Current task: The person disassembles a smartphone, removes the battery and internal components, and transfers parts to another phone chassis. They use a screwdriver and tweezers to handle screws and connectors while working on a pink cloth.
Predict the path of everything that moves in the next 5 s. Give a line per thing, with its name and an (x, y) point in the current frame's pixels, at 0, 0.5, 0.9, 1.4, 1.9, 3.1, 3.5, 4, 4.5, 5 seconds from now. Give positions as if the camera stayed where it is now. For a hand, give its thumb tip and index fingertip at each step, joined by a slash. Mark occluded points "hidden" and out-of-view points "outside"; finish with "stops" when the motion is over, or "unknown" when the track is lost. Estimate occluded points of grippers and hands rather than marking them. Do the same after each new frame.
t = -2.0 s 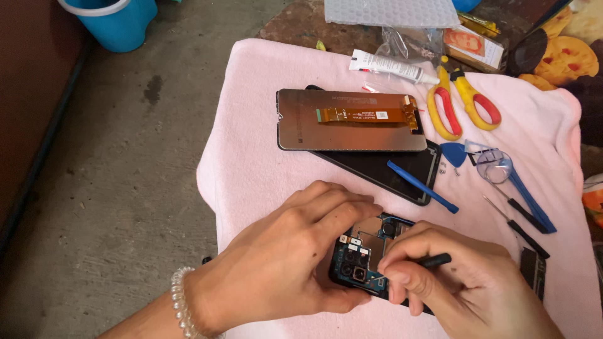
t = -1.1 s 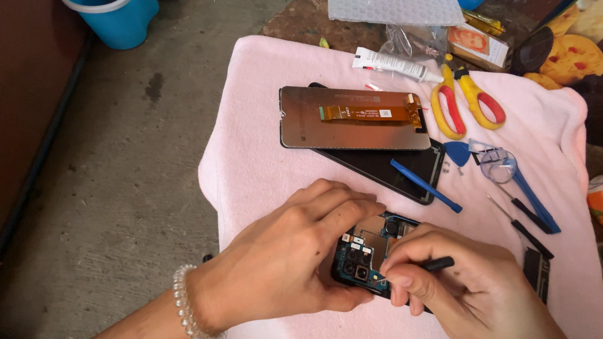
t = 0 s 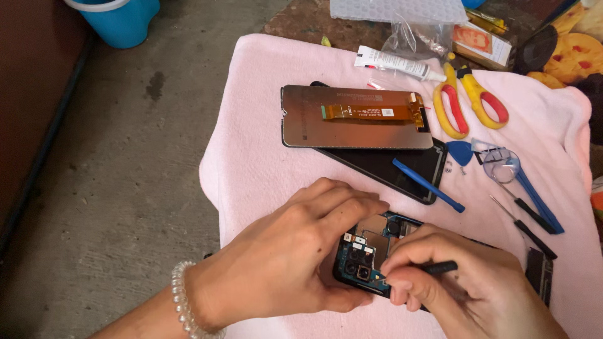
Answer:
small black screwdriver: (425, 270) (406, 274) (408, 273) (410, 283) (415, 271) (422, 274) (401, 275) (410, 275) (394, 276) (404, 281)
left hand: (365, 308)/(381, 213) (360, 313)/(383, 209) (360, 311)/(383, 214) (364, 312)/(384, 205) (371, 307)/(373, 255) (381, 288)/(389, 273) (378, 292)/(398, 261) (382, 317)/(386, 278) (370, 315)/(400, 252) (367, 307)/(391, 200)
right hand: (402, 277)/(398, 269) (408, 277)/(400, 235) (411, 281)/(402, 233) (394, 292)/(403, 256) (388, 283)/(417, 278) (397, 280)/(416, 264) (416, 281)/(410, 261) (392, 280)/(410, 265) (407, 282)/(401, 256) (397, 290)/(404, 268)

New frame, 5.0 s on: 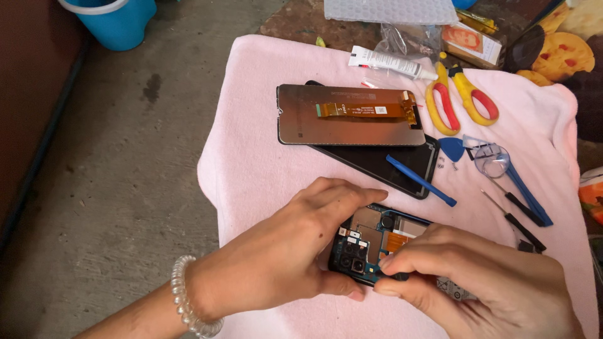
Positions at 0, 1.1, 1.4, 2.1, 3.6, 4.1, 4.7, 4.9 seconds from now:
small black screwdriver: (398, 276) (398, 279) (422, 267) (513, 213) (513, 237) hidden hidden hidden
opened phone with exposed battery: (415, 256) (418, 259) (422, 262) (430, 162) stops
screen panel with orange flex cable: (351, 116) (351, 116) (351, 116) (351, 116) (360, 88) (367, 77) (370, 63) (377, 58)
blue plastic pry tool: (420, 181) (420, 181) (420, 181) (420, 181) (420, 181) (422, 196) (493, 128) (490, 134)
left hand: (362, 302)/(384, 196) (361, 303)/(384, 197) (360, 308)/(384, 197) (380, 182)/(403, 161) (352, 125)/(382, 44) (340, 116)/(400, 25) (341, 104)/(393, 12) (348, 98)/(412, 4)
right hand: (391, 285)/(397, 263) (389, 290)/(399, 266) (420, 275)/(417, 248) (522, 219)/(496, 201) (483, 235)/(492, 209) (437, 217)/(446, 206) (506, 155)/(511, 143) (502, 156)/(511, 146)

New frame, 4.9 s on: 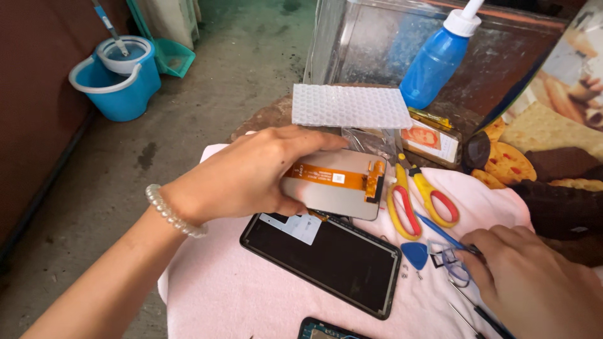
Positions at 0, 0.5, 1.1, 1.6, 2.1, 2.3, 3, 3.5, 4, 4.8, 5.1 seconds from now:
small black screwdriver: hidden hidden hidden hidden hidden hidden hidden hidden hidden (424, 242) (408, 248)
screen panel with orange flex cable: (322, 182) (321, 158) (302, 160) (302, 165) (296, 167) stops
black phone back cover: (321, 259) (321, 259) (329, 250) (386, 206) (411, 189) (417, 184) (434, 174) (353, 203) (315, 217) (311, 221) (311, 221)
black motherboard cover plate: hidden (320, 216) (320, 216) (320, 216) (320, 216) (322, 222) (331, 211) (342, 264) (341, 288) (324, 297) (329, 301)
left hand: (299, 213)/(348, 141) (304, 191)/(339, 115) (293, 192)/(322, 122) (290, 198)/(319, 143) (303, 253)/(318, 195) (310, 245)/(325, 202) (295, 210)/(304, 200) (298, 246)/(316, 233) (294, 260)/(315, 249) (258, 279)/(298, 277) (259, 282)/(295, 278)
right hand: (461, 255)/(470, 244) (383, 310)/(401, 223) (386, 309)/(388, 215) (450, 230)/(463, 185) (463, 228)/(498, 162) (469, 233)/(508, 159) (471, 230)/(504, 149) (406, 260)/(402, 164) (373, 256)/(363, 186) (412, 259)/(399, 246) (402, 269)/(396, 257)

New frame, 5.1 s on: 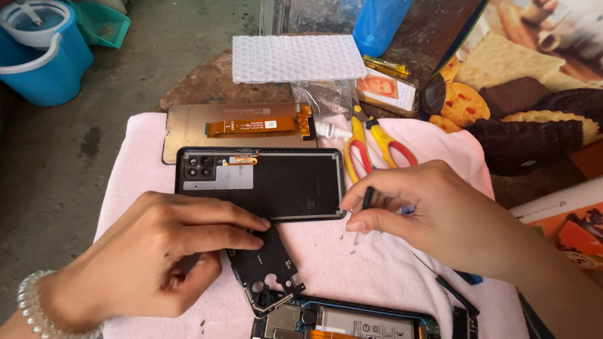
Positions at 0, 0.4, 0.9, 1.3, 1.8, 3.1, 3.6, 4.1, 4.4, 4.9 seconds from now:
small black screwdriver: (366, 203) (363, 215) (390, 209) (365, 296) hidden hidden hidden hidden hidden hidden
opened phone with exposed battery: (347, 324) (347, 324) (347, 324) (347, 324) outside outside outside outside (375, 293) (403, 256)
black motherboard cover plate: (265, 267) (266, 269) (276, 254) (270, 254) (257, 268) (258, 269) (258, 271) (259, 269) (257, 271) (263, 270)
left hand: (205, 259)/(245, 249) (230, 326)/(254, 245) (239, 298)/(248, 244) (243, 294)/(244, 251) (244, 298)/(249, 247) (243, 273)/(246, 243) (242, 273)/(245, 243) (243, 274)/(246, 245) (244, 274)/(247, 244) (225, 264)/(249, 244)
right hand: (360, 225)/(355, 214) (355, 240)/(356, 224) (367, 224)/(358, 221) outside/(353, 286) outside/(341, 296) outside/(353, 301) outside/(345, 291) outside/(345, 285) outside/(364, 253) (459, 322)/(394, 202)

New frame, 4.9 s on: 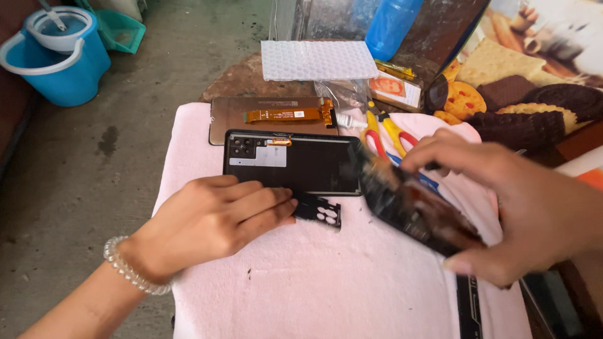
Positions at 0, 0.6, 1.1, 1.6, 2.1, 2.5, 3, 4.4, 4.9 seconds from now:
small black screwdriver: hidden hidden (477, 126) (394, 177) (389, 172) (392, 175) (391, 179) (387, 189) (392, 187)
opened phone with exposed battery: (417, 205) (354, 279) (354, 284) stops
black motherboard cover plate: (313, 208) (299, 161) (305, 177) (318, 178) (319, 179) (320, 179) (319, 180) (320, 180) (316, 175)
left hand: (267, 222)/(287, 205) (266, 175)/(258, 167) (281, 185)/(283, 173) (285, 204)/(289, 191) (292, 220)/(289, 201) (292, 219)/(288, 200) (293, 219)/(288, 203) (292, 221)/(288, 205) (303, 226)/(300, 211)
right hand: (462, 262)/(408, 170) (370, 287)/(349, 250) (478, 129)/(449, 145) (401, 180)/(390, 168) (392, 176)/(389, 169) (393, 174)/(389, 165) (395, 176)/(388, 170) (388, 196)/(393, 185) (390, 184)/(380, 179)

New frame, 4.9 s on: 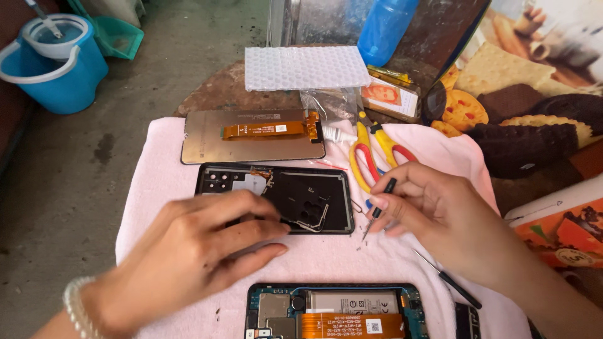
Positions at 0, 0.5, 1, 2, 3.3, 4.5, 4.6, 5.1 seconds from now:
small black screwdriver: (381, 204) (386, 215) (392, 214) (407, 215) (412, 223) (388, 219) (386, 225) (388, 247)
tiny silver screw: hidden hidden hidden (351, 242) (350, 246) (339, 233) (336, 235) (331, 253)
left hand: (276, 255)/(274, 239) (349, 257)/(350, 251) (341, 256)/(339, 243) (334, 241)/(350, 258) (341, 241)/(358, 265) (311, 252)/(327, 223) (309, 250)/(323, 227) (309, 251)/(318, 222)
right hand: (378, 202)/(369, 196) (388, 207)/(380, 208) (398, 201)/(392, 203) (423, 204)/(415, 194) (426, 221)/(423, 197) (394, 227)/(383, 209) (390, 235)/(386, 220) (396, 253)/(393, 240)

